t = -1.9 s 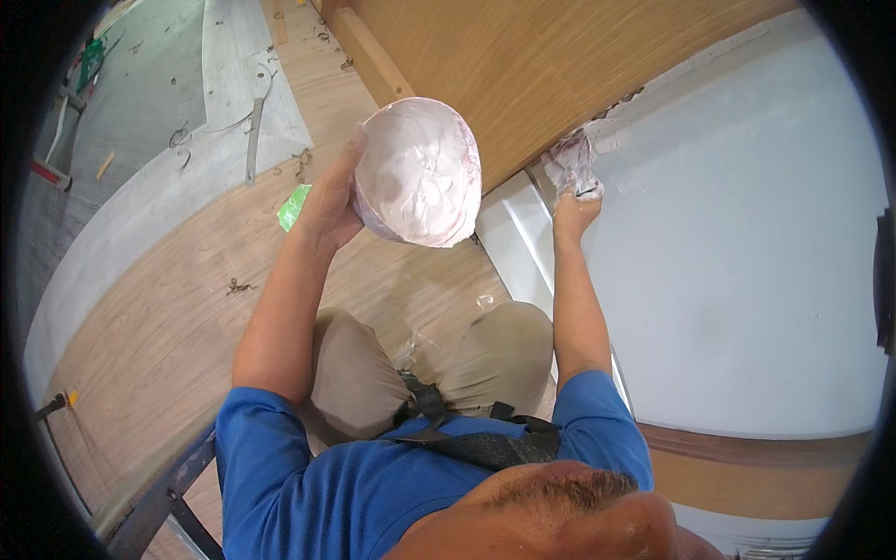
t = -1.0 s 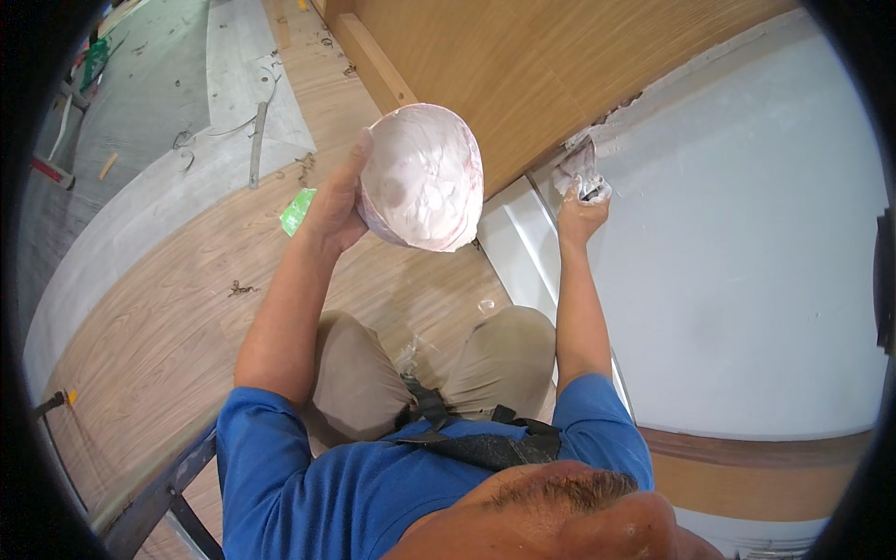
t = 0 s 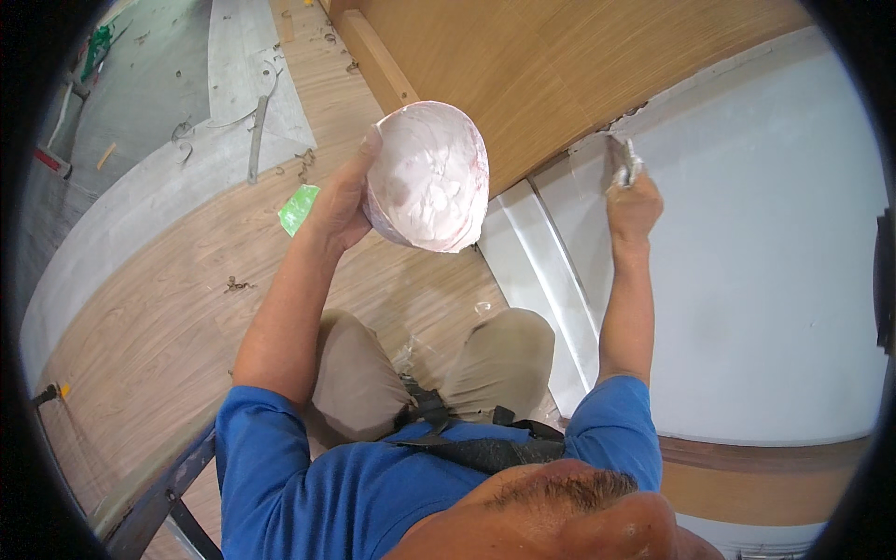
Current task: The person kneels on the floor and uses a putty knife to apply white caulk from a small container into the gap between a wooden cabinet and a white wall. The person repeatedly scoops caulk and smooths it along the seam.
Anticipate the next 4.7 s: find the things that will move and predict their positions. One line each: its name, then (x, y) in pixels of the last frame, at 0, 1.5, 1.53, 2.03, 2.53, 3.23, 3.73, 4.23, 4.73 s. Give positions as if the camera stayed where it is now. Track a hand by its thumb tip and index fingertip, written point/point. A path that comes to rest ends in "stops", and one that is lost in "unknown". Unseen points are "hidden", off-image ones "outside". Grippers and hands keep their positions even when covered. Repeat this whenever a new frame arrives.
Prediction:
wide putty-covered putty knife: (623, 161) (578, 176) (579, 176) (581, 164) (595, 165) (618, 155) (620, 148) (652, 176) (586, 167)
right hand: (623, 171)/(630, 163) (575, 186)/(579, 183) (574, 185)/(577, 182) (574, 172)/(575, 172) (593, 183)/(597, 181) (621, 167)/(623, 168) (625, 160)/(630, 162) (648, 188)/(656, 189) (593, 176)/(598, 177)

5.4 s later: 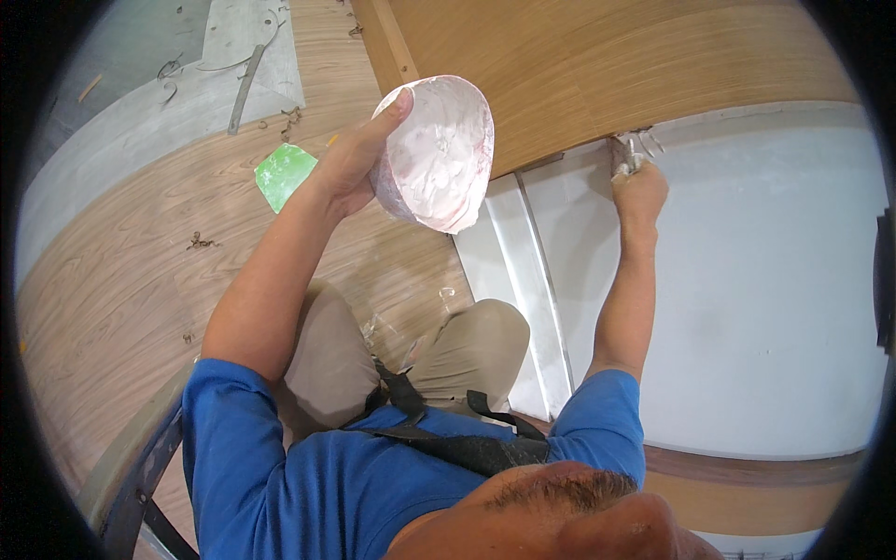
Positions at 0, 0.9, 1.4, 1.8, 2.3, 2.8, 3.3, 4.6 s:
round plastic bowl of white putty: (434, 154) (437, 154) (430, 149) (434, 149) (421, 154) (421, 162) (418, 157) (418, 123)
wide putty-covered putty knife: (627, 154) (645, 201) (545, 194) (545, 192) (594, 247) (562, 193) (624, 217) (556, 208)
left hand: (407, 92)/(421, 115) (403, 90)/(421, 112) (378, 89)/(399, 97) (376, 91)/(397, 99) (375, 94)/(397, 92) (394, 115)/(399, 112) (376, 120)/(392, 112) (362, 107)/(376, 79)
right hand: (624, 166)/(629, 169) (646, 210)/(649, 213) (546, 201)/(549, 202) (547, 205)/(551, 208) (591, 251)/(597, 250) (560, 202)/(567, 202) (630, 223)/(629, 225) (568, 219)/(569, 208)

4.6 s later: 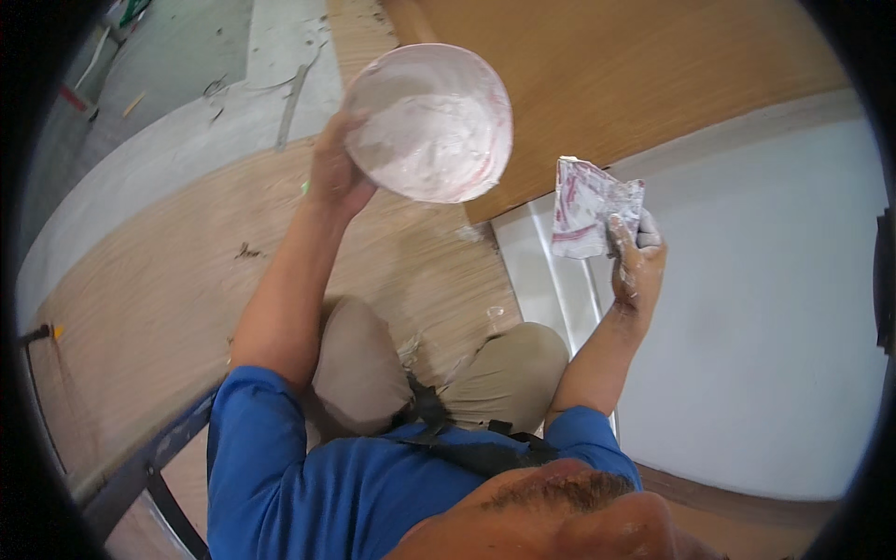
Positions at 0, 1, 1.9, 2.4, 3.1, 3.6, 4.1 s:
round plastic bowl of white putty: (428, 123) (442, 143) (446, 138) (440, 113) (438, 125) (450, 153) (459, 137)
wide putty-covered putty knife: (595, 207) (530, 149) (497, 167) (490, 156) (483, 138) (491, 136) (549, 149)
left hand: (361, 111)/(383, 84) (382, 113)/(414, 107) (390, 118)/(420, 111) (370, 114)/(401, 96) (365, 119)/(397, 98) (377, 124)/(411, 114) (391, 99)/(430, 101)
right hand: (608, 219)/(610, 206) (543, 170)/(539, 152) (520, 187)/(506, 156) (503, 185)/(501, 148) (480, 181)/(475, 148) (488, 199)/(479, 174) (539, 210)/(536, 186)

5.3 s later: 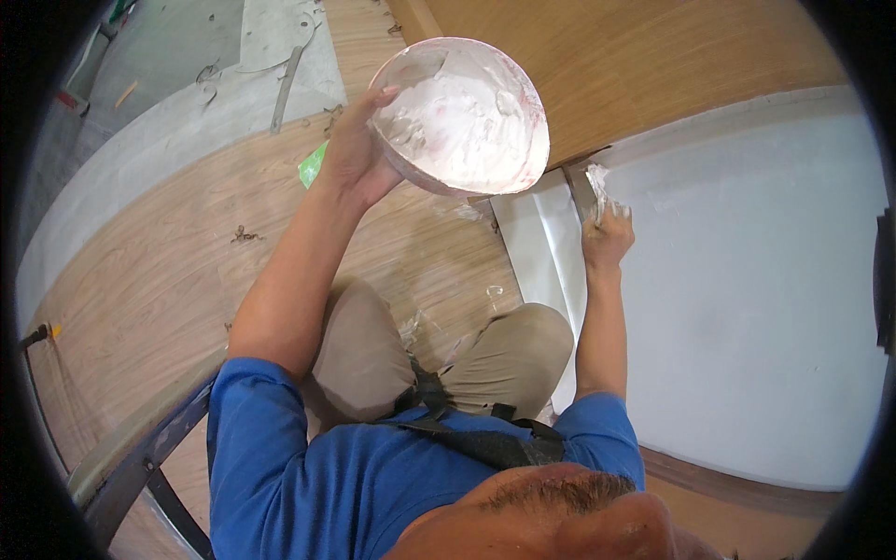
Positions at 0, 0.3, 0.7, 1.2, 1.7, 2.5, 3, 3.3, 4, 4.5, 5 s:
round plastic bowl of white putty: (459, 118) (461, 116) (460, 114) (461, 116) (456, 117) (458, 116) (465, 129) (487, 139) (467, 111) (436, 80) (414, 87)
wide putty-covered putty knife: (591, 193) (620, 179) (648, 183) (605, 210) (535, 219) (531, 204) (588, 228) (545, 213) (523, 183) (556, 220) (521, 211)
left hand: (395, 86)/(422, 76) (397, 86)/(423, 75) (398, 83)/(430, 78) (401, 86)/(427, 70) (395, 88)/(410, 67) (397, 89)/(409, 67) (410, 100)/(419, 81) (439, 107)/(456, 97) (400, 96)/(422, 74) (356, 83)/(373, 42) (345, 86)/(358, 50)
right hand: (597, 209)/(600, 199) (626, 191)/(633, 189) (658, 194)/(665, 193) (608, 223)/(615, 215) (538, 223)/(546, 219) (533, 208)/(540, 206) (582, 241)/(597, 233) (545, 240)/(545, 216) (544, 188)/(536, 181) (556, 232)/(558, 223) (524, 215)/(524, 216)

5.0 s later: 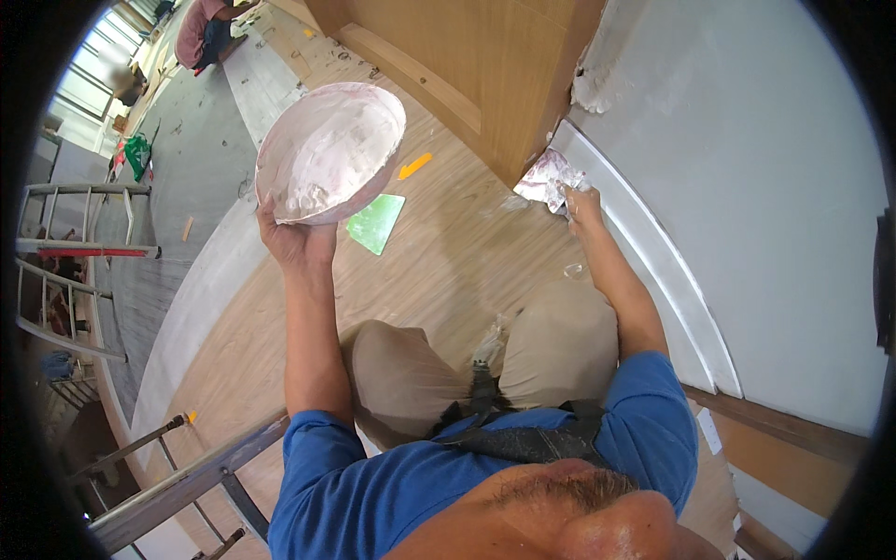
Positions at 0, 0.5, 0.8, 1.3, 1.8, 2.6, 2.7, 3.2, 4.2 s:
round plastic bowl of white putty: (330, 154) (330, 157) (335, 153) (346, 157) (382, 164) (408, 183) (401, 181) (389, 195) (379, 187)
wide putty-covered putty knife: (552, 181) (545, 171) (547, 168) (553, 163) (465, 197) (482, 221) (504, 230) (551, 205) (526, 181)
left hand: (271, 196)/(278, 158) (271, 198)/(275, 157) (275, 194)/(283, 153) (288, 189)/(298, 149) (321, 184)/(336, 153) (343, 201)/(355, 169) (332, 204)/(342, 170) (328, 216)/(326, 176) (322, 207)/(322, 169)
right hand: (555, 184)/(559, 183) (555, 174)/(554, 171) (559, 173)/(555, 166) (568, 177)/(566, 158) (500, 233)/(487, 217) (496, 215)/(488, 208) (515, 220)/(509, 212) (546, 215)/(548, 204) (518, 203)/(524, 186)

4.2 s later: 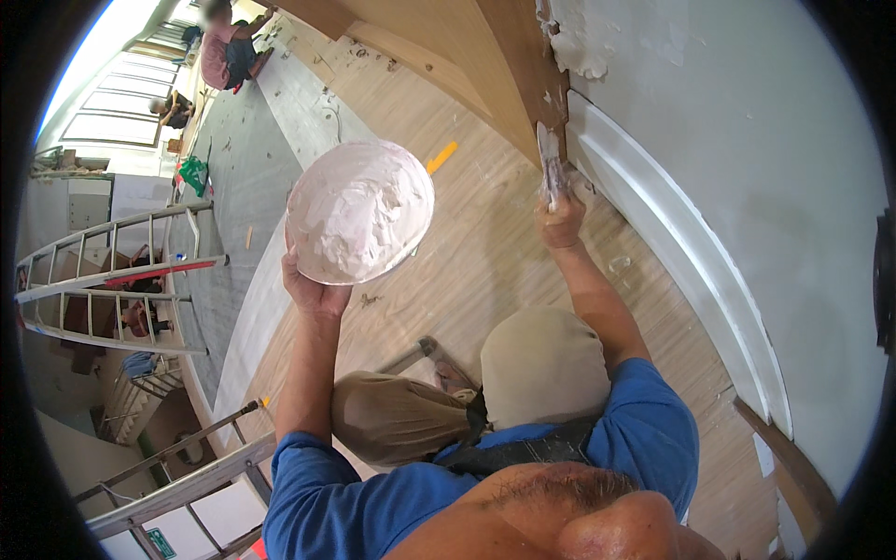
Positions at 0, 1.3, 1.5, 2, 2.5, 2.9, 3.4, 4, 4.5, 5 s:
round plastic bowl of white putty: (360, 211) (410, 202) (436, 200) (426, 190) (461, 240) stops
wide putty-covered putty knife: (552, 165) (501, 207) (510, 215) (600, 198) (620, 99) (607, 72) (605, 33) (597, 91) (593, 60) (599, 79)
left hand: (298, 248)/(303, 205) (354, 220)/(378, 182) (377, 214)/(408, 186) (381, 211)/(405, 187) (420, 239)/(441, 232) stops
right hand: (545, 192)/(548, 171) (519, 214)/(519, 205) (522, 212)/(523, 207) (608, 201)/(614, 191) (631, 118)/(632, 107) (616, 92)/(626, 88) (616, 42)/(636, 39) (606, 111)/(618, 110) (602, 84)/(617, 81) (610, 90)/(622, 84)

